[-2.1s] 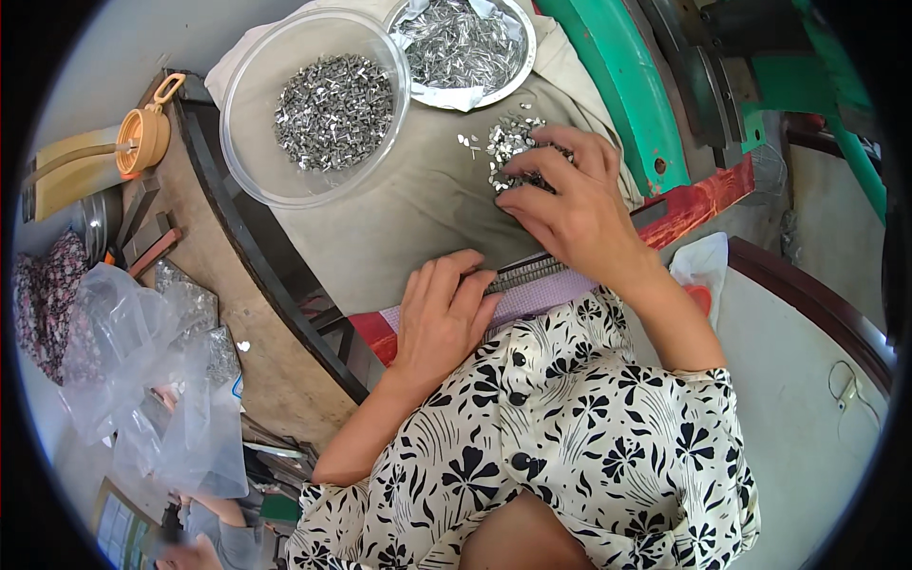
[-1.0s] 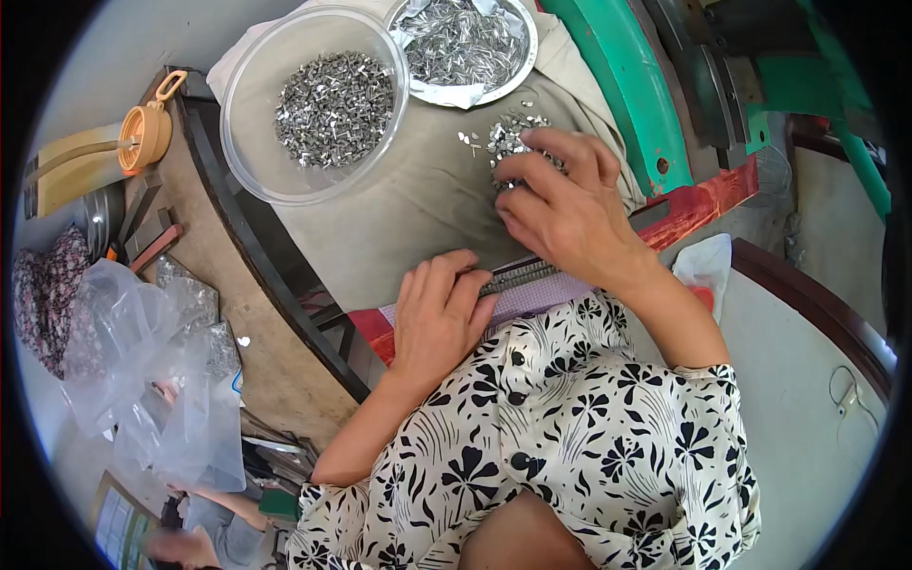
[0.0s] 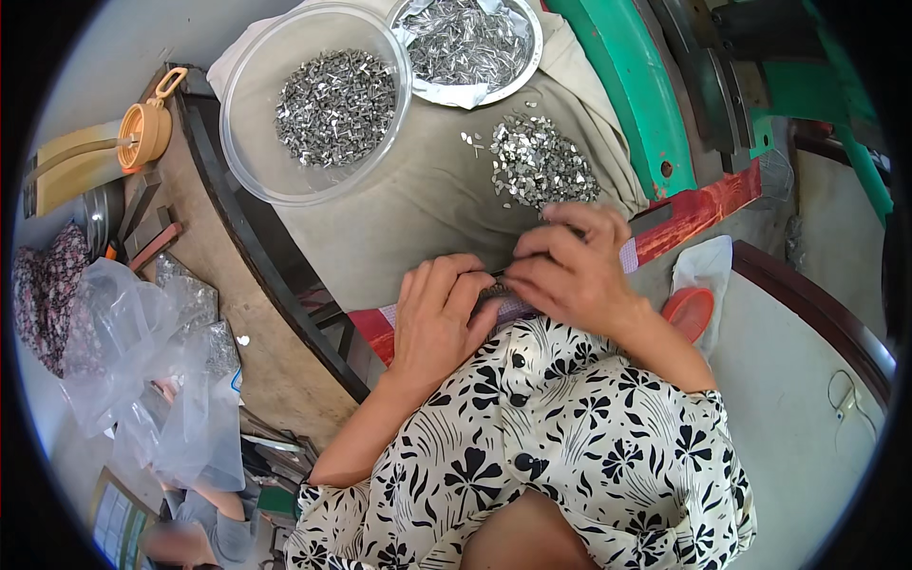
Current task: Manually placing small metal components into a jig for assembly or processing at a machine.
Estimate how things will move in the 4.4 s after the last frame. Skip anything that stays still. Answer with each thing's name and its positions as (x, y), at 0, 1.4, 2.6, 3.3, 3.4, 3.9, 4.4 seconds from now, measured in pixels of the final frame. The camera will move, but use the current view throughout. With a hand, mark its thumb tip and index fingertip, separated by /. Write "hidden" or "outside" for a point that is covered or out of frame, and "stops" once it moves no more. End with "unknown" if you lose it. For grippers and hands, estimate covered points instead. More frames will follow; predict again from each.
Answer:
left hand: (487, 304)/(484, 283) (460, 229)/(459, 216) (445, 244)/(439, 232) (456, 243)/(448, 233) unknown
right hand: (514, 278)/(520, 270) (524, 273)/(521, 270) (536, 295)/(527, 288) (517, 219)/(518, 203) (515, 222)/(519, 204) (543, 296)/(543, 287) (540, 285)/(537, 280)

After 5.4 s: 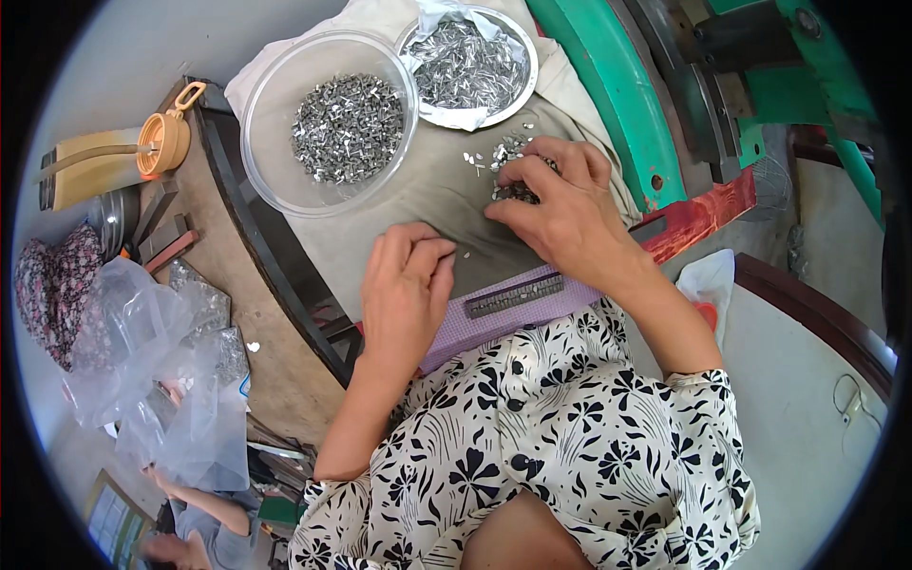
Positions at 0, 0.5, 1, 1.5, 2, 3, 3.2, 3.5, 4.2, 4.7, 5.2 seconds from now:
left hand: (446, 264)/(444, 251) (461, 263)/(457, 251) (478, 300)/(478, 287) (510, 309)/(509, 297) (509, 311)/(507, 298) (498, 316)/(497, 305) (502, 318)/(497, 302) (509, 315)/(506, 301) (507, 318)/(502, 305) (504, 319)/(496, 299) (510, 317)/(503, 300)
right hand: (513, 224)/(502, 216) (517, 226)/(521, 219) (559, 300)/(557, 288) (548, 296)/(547, 286) (522, 226)/(526, 215) (544, 286)/(539, 280) (543, 293)/(539, 284) (542, 299)/(535, 290) (533, 266)/(535, 256) (542, 287)/(537, 270) (539, 239)/(538, 229)

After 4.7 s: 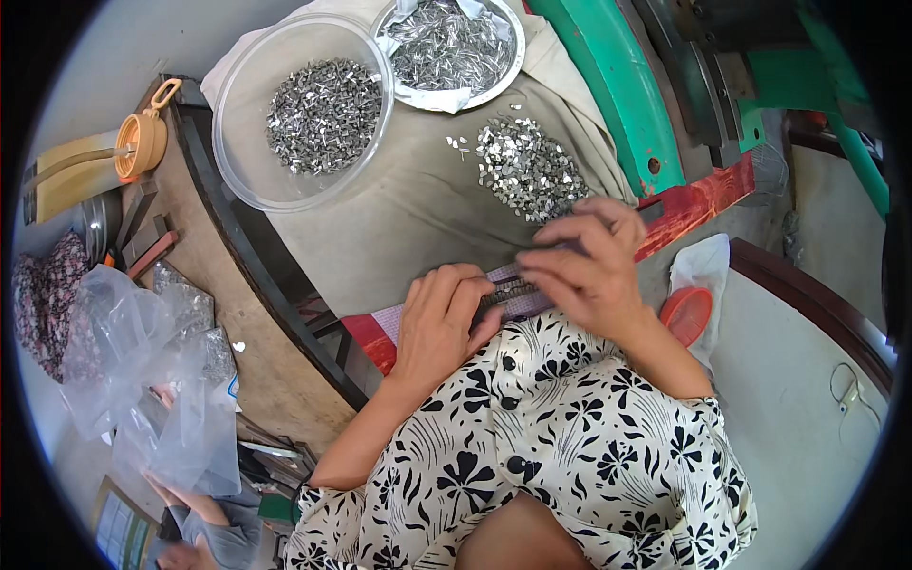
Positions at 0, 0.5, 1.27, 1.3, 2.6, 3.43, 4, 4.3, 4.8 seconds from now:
dark slotted metal jig bar: (502, 292) (506, 288) (521, 288) (522, 286) (505, 290) (518, 285) stops
left hand: (494, 310)/(485, 289) (501, 307)/(492, 290) (519, 306)/(512, 278) (518, 306)/(511, 278) (505, 311)/(496, 289) (510, 301)/(506, 286) (502, 312)/(510, 293) (507, 305)/(510, 291) (510, 309)/(507, 286)
right hand: (533, 276)/(527, 258) (530, 226)/(528, 215) (549, 288)/(548, 275) (551, 285)/(549, 272) (547, 250)/(543, 238) (540, 274)/(537, 263) (554, 296)/(550, 280) (544, 295)/(538, 281) (545, 301)/(540, 292)

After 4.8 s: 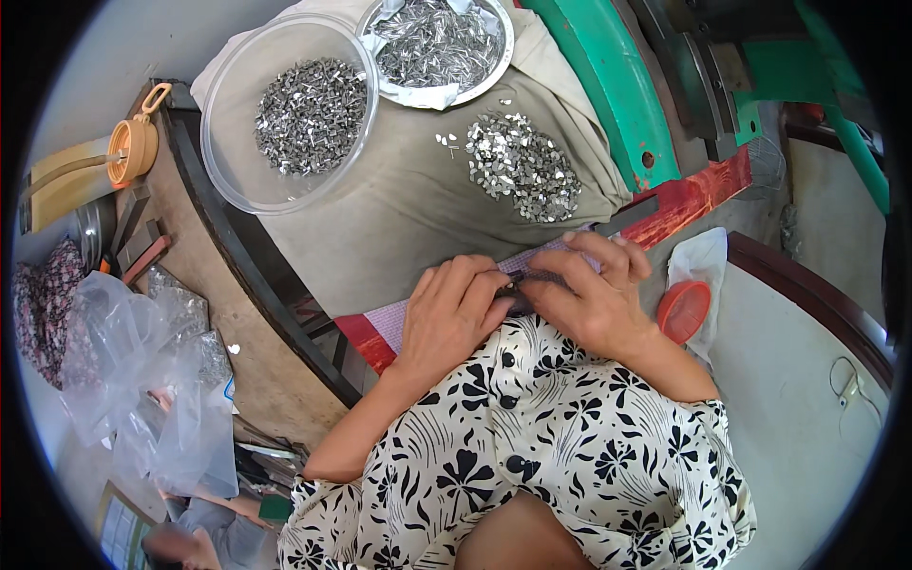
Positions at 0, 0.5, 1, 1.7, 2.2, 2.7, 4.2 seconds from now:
dark slotted metal jig bar: (510, 285) (516, 281) (479, 294) (480, 293) (493, 291) (477, 295) (482, 260)
left hand: (504, 305)/(500, 283) (502, 291)/(501, 281) (453, 225)/(459, 227) (452, 315)/(442, 300) (471, 312)/(464, 293) (435, 323)/(427, 299) (446, 279)/(444, 268)
right hand: (540, 298)/(534, 289) (541, 297)/(537, 283) (487, 235)/(482, 218) (520, 251)/(525, 239) (527, 297)/(520, 289) (532, 299)/(527, 273) (473, 147)/(477, 139)

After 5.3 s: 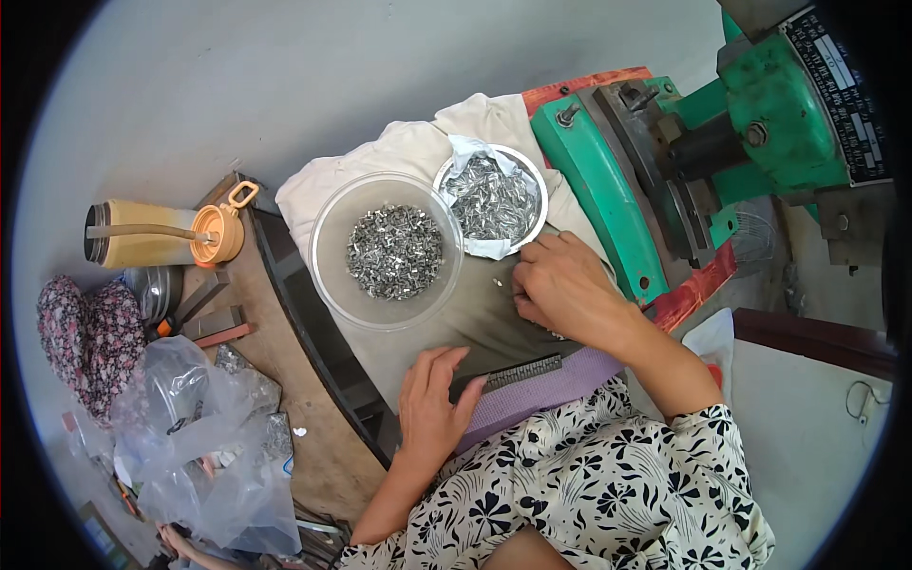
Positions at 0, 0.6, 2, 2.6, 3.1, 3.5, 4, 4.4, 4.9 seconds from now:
small bunch of thin metal pins: hidden hidden (523, 184) (522, 171) (531, 174) (521, 176) (510, 181) (508, 206) (498, 337)
left hand: (479, 384)/(462, 352) (478, 383)/(465, 354) (525, 210)/(511, 176) (510, 184)/(498, 176) (519, 185)/(514, 177) (508, 189)/(500, 182) (497, 188)/(492, 179) (496, 221)/(489, 207) (486, 391)/(480, 365)
right hand: (522, 296)/(530, 290) (462, 221)/(455, 212) (523, 183)/(515, 184) (524, 172)/(508, 181) (531, 171)/(517, 176) (521, 175)/(513, 180) (512, 178)/(501, 175) (510, 206)/(507, 203) (508, 340)/(508, 331)

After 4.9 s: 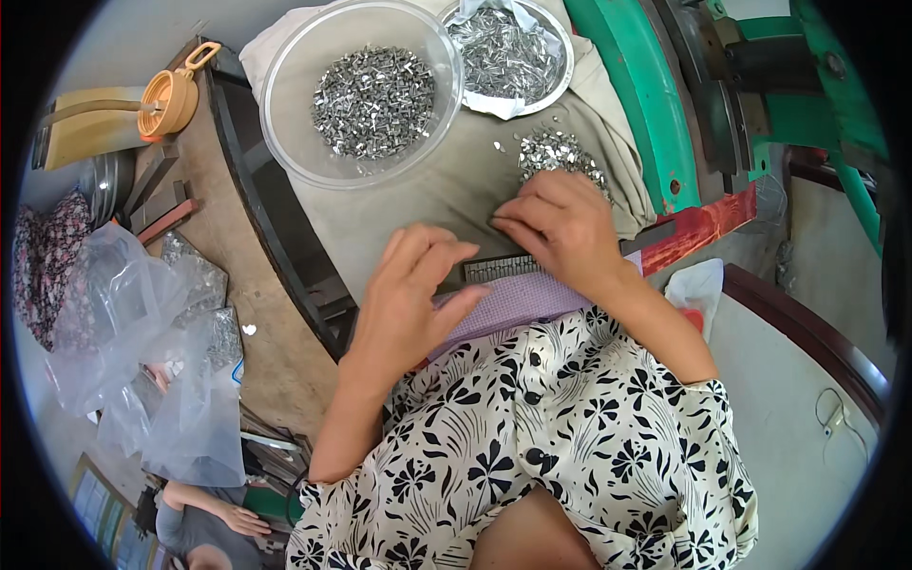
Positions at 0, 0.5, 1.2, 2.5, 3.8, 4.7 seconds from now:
dark slotted metal jig bar: (507, 266) (497, 269) (474, 276) (476, 273) (490, 271) (495, 268)
small bunch of thin metal pins: (493, 219) (486, 232) (452, 269) (464, 266) (494, 259) (508, 256)
left hand: (472, 285)/(468, 250) (457, 297)/(447, 269) stops
right hand: (504, 224)/(506, 213) (497, 234)/(498, 224) (467, 270)/(472, 257) (477, 270)/(485, 257) (505, 264)/(511, 250) (516, 263)/(524, 250)

